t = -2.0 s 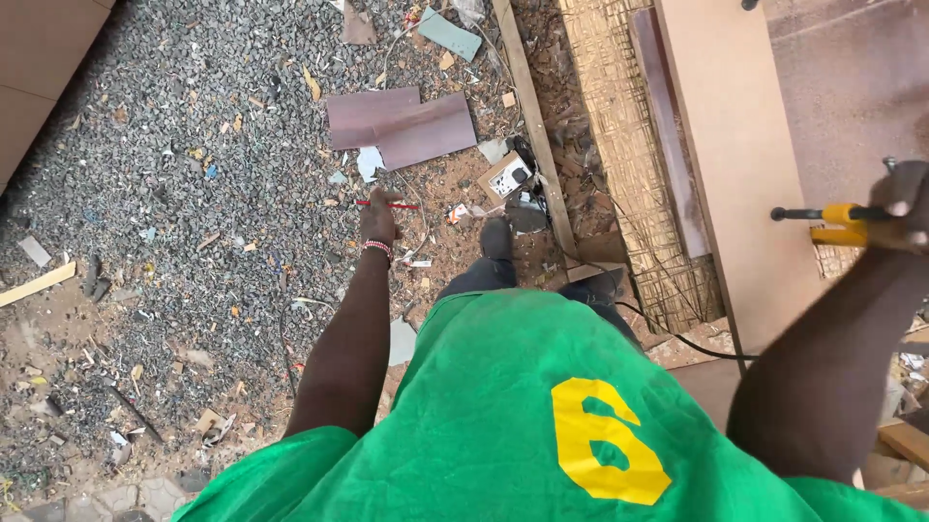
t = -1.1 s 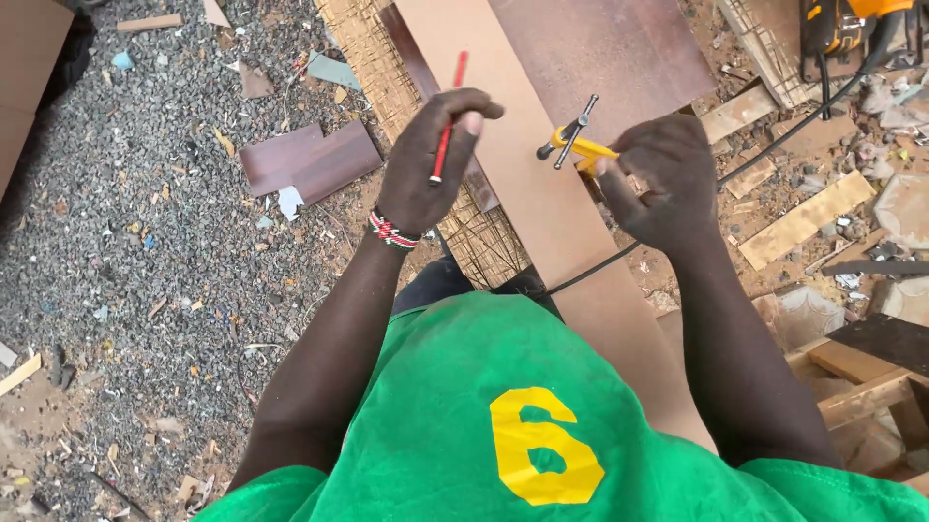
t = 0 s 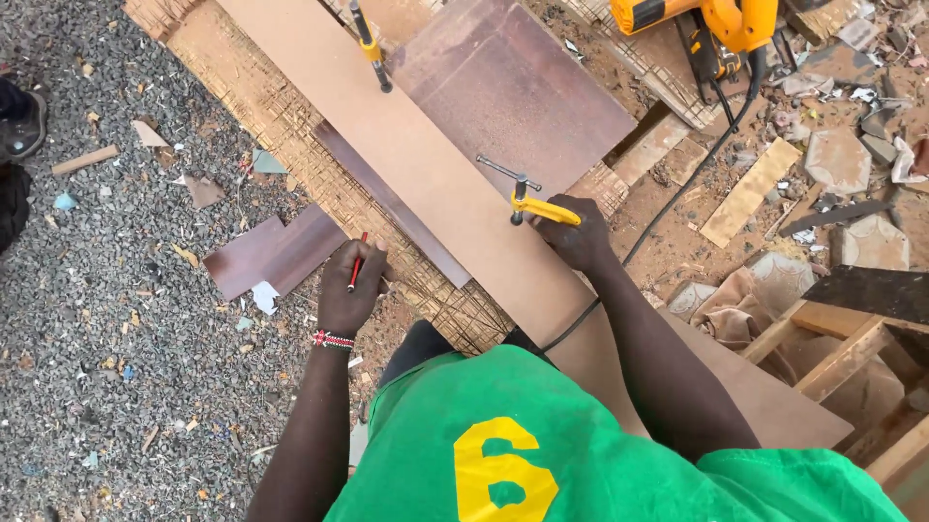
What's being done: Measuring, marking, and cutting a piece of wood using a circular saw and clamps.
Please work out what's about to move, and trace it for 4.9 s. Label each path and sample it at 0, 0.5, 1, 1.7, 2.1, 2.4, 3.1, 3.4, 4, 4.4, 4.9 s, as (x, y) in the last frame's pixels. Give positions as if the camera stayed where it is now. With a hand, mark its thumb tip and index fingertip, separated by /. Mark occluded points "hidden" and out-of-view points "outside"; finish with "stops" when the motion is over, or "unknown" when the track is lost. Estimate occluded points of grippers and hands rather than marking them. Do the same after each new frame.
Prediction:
red pencil: (357, 262) (340, 248) (305, 160) (321, 155) (324, 157) (326, 156) stops
yellow C-clamp: (543, 209) (678, 235) outside outside stops
yellow C-clamp: (369, 43) (369, 43) (369, 43) (369, 43) (376, 37) (374, 64) (362, 32) (362, 28) (379, 37) (392, 41) (389, 38)
left hand: (381, 242)/(383, 272) (361, 228)/(362, 255) (321, 150)/(293, 137) (331, 144)/(320, 137) (336, 150)/(324, 139) (338, 150)/(324, 139) stops
right hand: (540, 224)/(542, 224) (662, 244)/(668, 266) (516, 5)/(535, 19) outside/(395, 8) (382, 17)/(377, 6) (391, 44)/(388, 54) (406, 46)/(393, 37) outside/(379, 28) outside/(365, 11) (378, 69)/(381, 56) (378, 64)/(380, 45)

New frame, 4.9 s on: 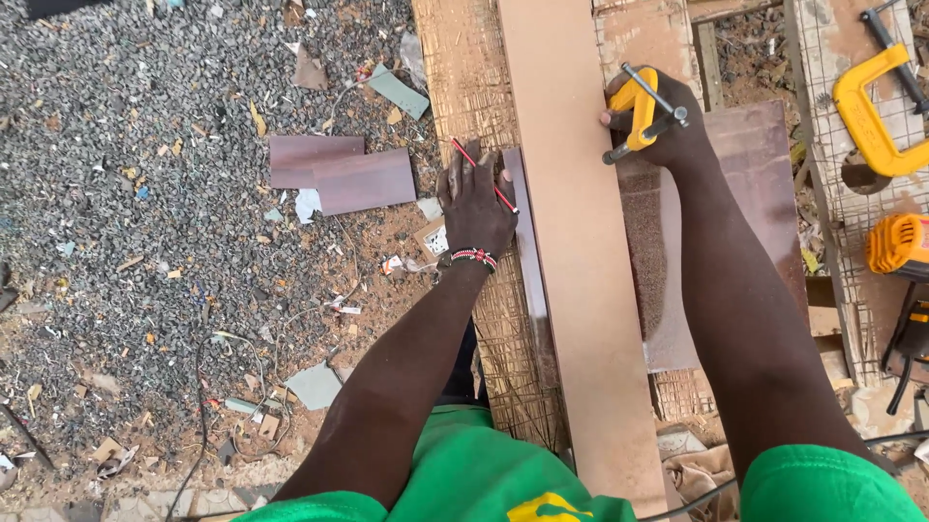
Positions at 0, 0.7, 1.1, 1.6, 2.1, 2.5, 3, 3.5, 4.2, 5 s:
red pencil: (485, 175) (487, 175) (484, 176) (485, 168) (469, 158) (441, 330) (397, 376) (337, 391) (450, 406) (534, 424)
yellow C-clamp: (637, 110) (667, 2) (649, 10) (653, 38) hidden hidden hidden hidden hidden hidden
long light tan plank: (573, 218) (573, 218) (573, 218) (573, 218) (573, 218) (573, 218) (573, 218) (573, 218) (532, 498) (612, 327)
black power cable: (704, 497) (704, 497) (704, 497) (704, 497) outside outside outside (717, 502) stops
left hand: (504, 177)/(493, 155) (507, 176)/(495, 153) (505, 176)/(492, 151) (505, 171)/(492, 148) (495, 156)/(484, 135) (460, 330)/(457, 305) (408, 380)/(418, 357) (343, 387)/(351, 374) (466, 420)/(494, 415) (563, 423)/(568, 415)
right hand: (599, 116)/(613, 98) outside (664, 23)/outside (714, 336)/(711, 333) (670, 477)/(664, 489) outside outside outside outside (794, 303)/(773, 305)

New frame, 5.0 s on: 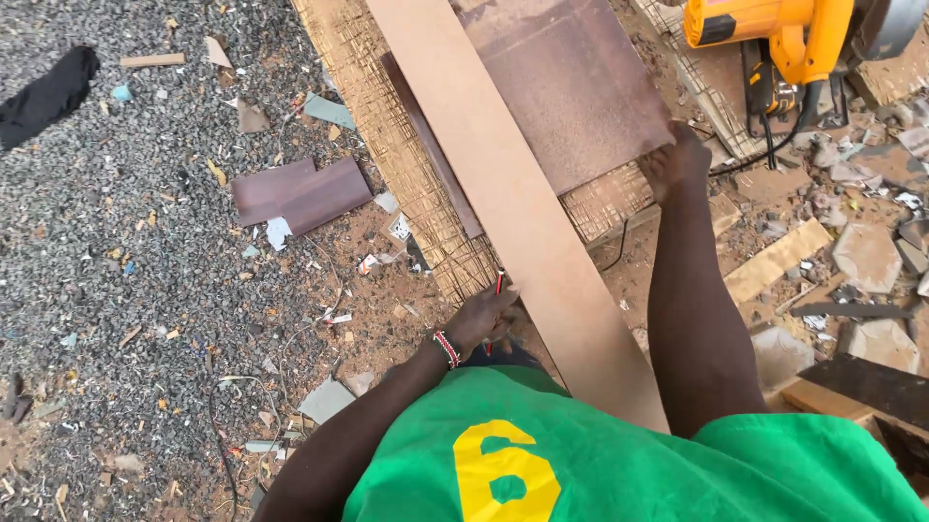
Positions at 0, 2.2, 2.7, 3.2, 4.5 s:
red pencil: (495, 307) (365, 247) (241, 436) outside (236, 450)
dusty dark brown wooden panel: (552, 101) (388, 70) (234, 293) (224, 409) (211, 443)
long light tan plank: (472, 123) outside outside hidden hidden
left hand: (517, 293)/(525, 293) (359, 229)/(395, 233) (186, 430)/(234, 398) outside/(193, 515) (210, 457)/(206, 431)

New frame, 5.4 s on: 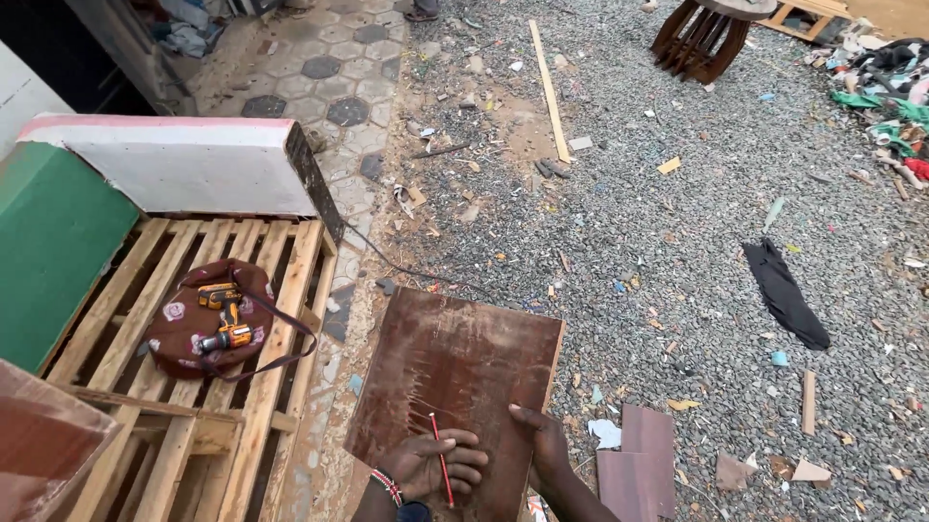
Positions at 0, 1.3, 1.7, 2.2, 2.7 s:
red pencil: (441, 461) outside outside outside outside
dusty dark brown wooden panel: (457, 399) (162, 355) outside outside outside
left hand: (451, 443)/(476, 441) outside/(69, 475) outside outside outside
right hand: (510, 410)/(506, 407) (298, 365)/(298, 341) (64, 467)/(66, 468) outside (20, 472)/(48, 444)

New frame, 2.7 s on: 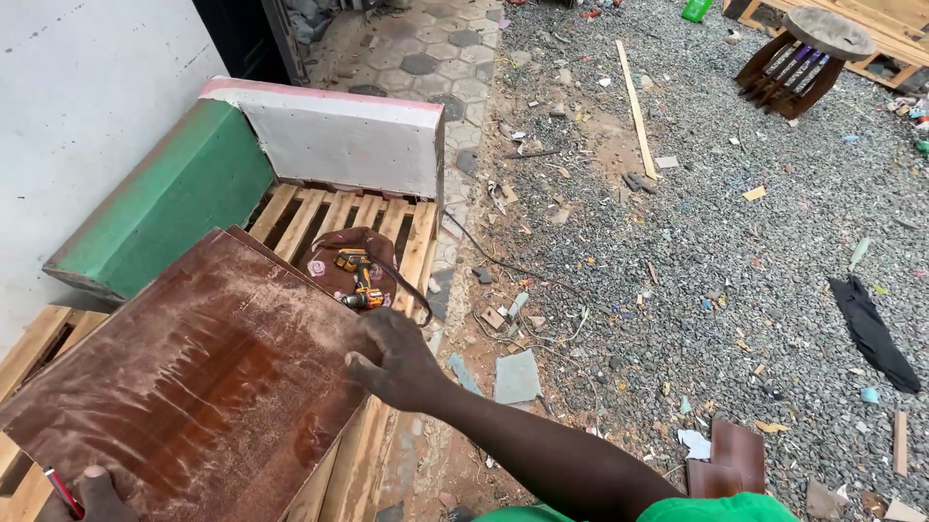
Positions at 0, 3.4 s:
red pencil: (64, 493) outside
left hand: (88, 447)/(97, 476) (208, 509)/outside
right hand: (345, 360)/(351, 344) (391, 365)/(391, 360)

